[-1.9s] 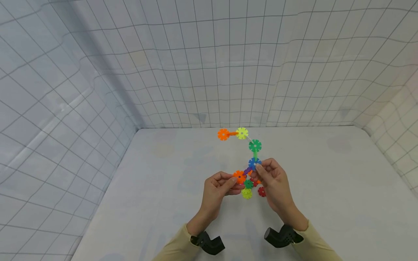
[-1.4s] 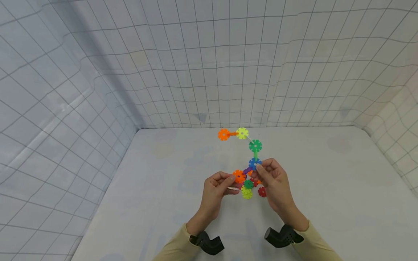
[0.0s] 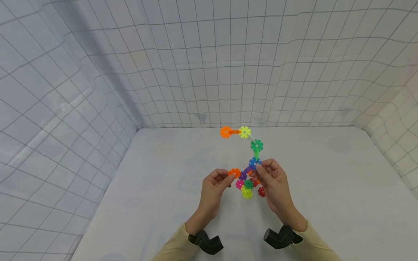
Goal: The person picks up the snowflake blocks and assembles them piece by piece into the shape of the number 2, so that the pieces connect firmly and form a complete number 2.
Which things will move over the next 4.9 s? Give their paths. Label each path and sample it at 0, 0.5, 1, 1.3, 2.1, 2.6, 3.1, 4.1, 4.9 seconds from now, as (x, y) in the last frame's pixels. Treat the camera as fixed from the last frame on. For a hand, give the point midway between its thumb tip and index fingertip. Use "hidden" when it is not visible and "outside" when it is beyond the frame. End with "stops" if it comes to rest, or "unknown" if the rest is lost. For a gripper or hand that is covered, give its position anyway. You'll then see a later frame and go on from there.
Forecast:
multicolored snowflake block chain: (257, 145) (258, 147) (259, 147) (256, 148) (251, 151) (248, 149) (248, 150) (242, 150) (228, 146)
orange snowflake block: (234, 173) (234, 174) (235, 174) (235, 175) (234, 179) (238, 179) (239, 180) (239, 181) (232, 178)
right hand: (251, 166) (250, 167) (250, 167) (248, 169) (245, 173) (246, 169) (240, 171) (238, 174) (239, 180)

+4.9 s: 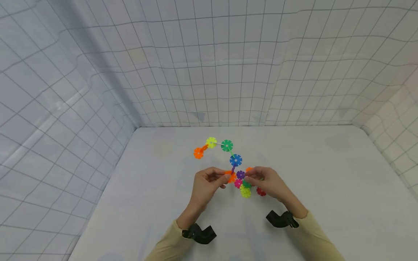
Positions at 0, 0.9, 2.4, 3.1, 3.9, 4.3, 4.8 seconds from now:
multicolored snowflake block chain: (227, 146) (223, 145) (214, 142) (204, 148) stops
orange snowflake block: (231, 177) (228, 174) (227, 169) (226, 168) (229, 170) stops
green snowflake block: (247, 184) (243, 186) (233, 177) (232, 179) (230, 181) stops
right hand: (238, 179) (238, 188) (228, 183) (227, 185) (221, 186) stops

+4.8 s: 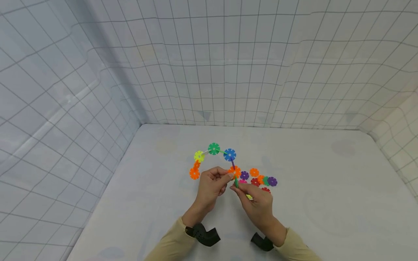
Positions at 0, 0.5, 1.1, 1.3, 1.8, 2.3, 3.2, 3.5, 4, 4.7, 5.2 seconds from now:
multicolored snowflake block chain: (214, 149) (224, 146) (236, 144) (247, 138) (265, 133) (273, 130) (272, 133) (268, 134) (269, 136) (263, 136) (254, 136)
orange snowflake block: (235, 172) (236, 174) (242, 174) (249, 169) (260, 163) (263, 160) (261, 162) (259, 164) (259, 165) (256, 166) (251, 167)
green snowflake block: (236, 181) (234, 183) (238, 181) (244, 178) (253, 170) (257, 167) (254, 170) (253, 171) (252, 172) (249, 173) (247, 175)
yellow snowflake block: (248, 193) (248, 193) (248, 193) (248, 193) (247, 193) (246, 190) (246, 177) (246, 177) (245, 178) (245, 179) (243, 183)
left hand: (225, 175) (226, 175) (229, 174) (230, 175) (242, 192) (238, 190) (237, 178) stops
right hand: (226, 189) (228, 184) (232, 181) (238, 177) (246, 168) (252, 164) (250, 166) (247, 168) (245, 171) (244, 173) (241, 176)

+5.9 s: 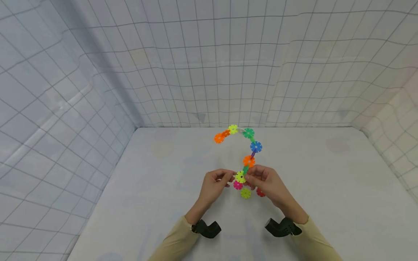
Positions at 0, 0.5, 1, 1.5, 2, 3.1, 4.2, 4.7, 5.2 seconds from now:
multicolored snowflake block chain: (248, 133) (255, 134) (256, 133) (259, 133) (260, 132) (266, 133) (257, 135) (260, 137) (253, 133)
orange snowflake block: (250, 161) (253, 158) (254, 157) (255, 158) (255, 158) (258, 157) (252, 162) (252, 164) (251, 160)
yellow snowflake block: (240, 177) (244, 172) (246, 172) (246, 171) (245, 172) (246, 170) (241, 176) stops
pink snowflake block: (238, 185) (237, 184) (236, 186) (235, 178) (234, 175) (237, 178) (234, 183) stops
left hand: (229, 175) (232, 184) (231, 186) (228, 180) (227, 179) (231, 182) (229, 186) stops
right hand: (239, 177) (242, 172) (244, 172) (244, 171) (243, 171) (245, 171) (238, 177) stops

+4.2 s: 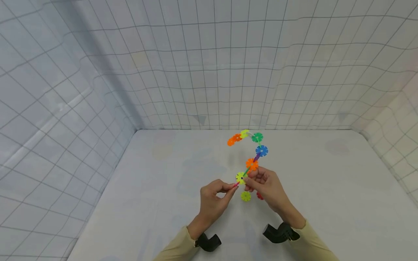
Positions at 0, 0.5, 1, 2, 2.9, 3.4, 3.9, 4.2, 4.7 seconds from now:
multicolored snowflake block chain: (257, 137) (261, 140) (254, 136) (262, 129) (261, 129) (259, 127) (259, 126) (257, 127) (254, 129)
orange snowflake block: (252, 165) (253, 166) (251, 163) (261, 154) (261, 154) (261, 153) (260, 154) (259, 155) (256, 157)
green snowflake block: (246, 172) (246, 173) (245, 171) (256, 162) (257, 162) (257, 161) (257, 162) (255, 163) (253, 166)
yellow snowflake block: (241, 178) (240, 178) (240, 176) (250, 167) (251, 166) (250, 167) (250, 168) (249, 170) (247, 173)
pink snowflake block: (235, 186) (235, 184) (235, 183) (246, 175) (247, 175) (247, 176) (247, 177) (245, 179) (244, 182)
yellow snowflake block: (246, 196) (246, 196) (246, 196) (246, 196) (243, 198) (241, 194) (241, 188) stops
left hand: (229, 188) (230, 187) (230, 188) (238, 195) (237, 197) (235, 193) (233, 190) stops
right hand: (239, 180) (238, 180) (238, 178) (246, 170) (247, 169) (247, 170) (247, 171) (245, 173) (244, 175)

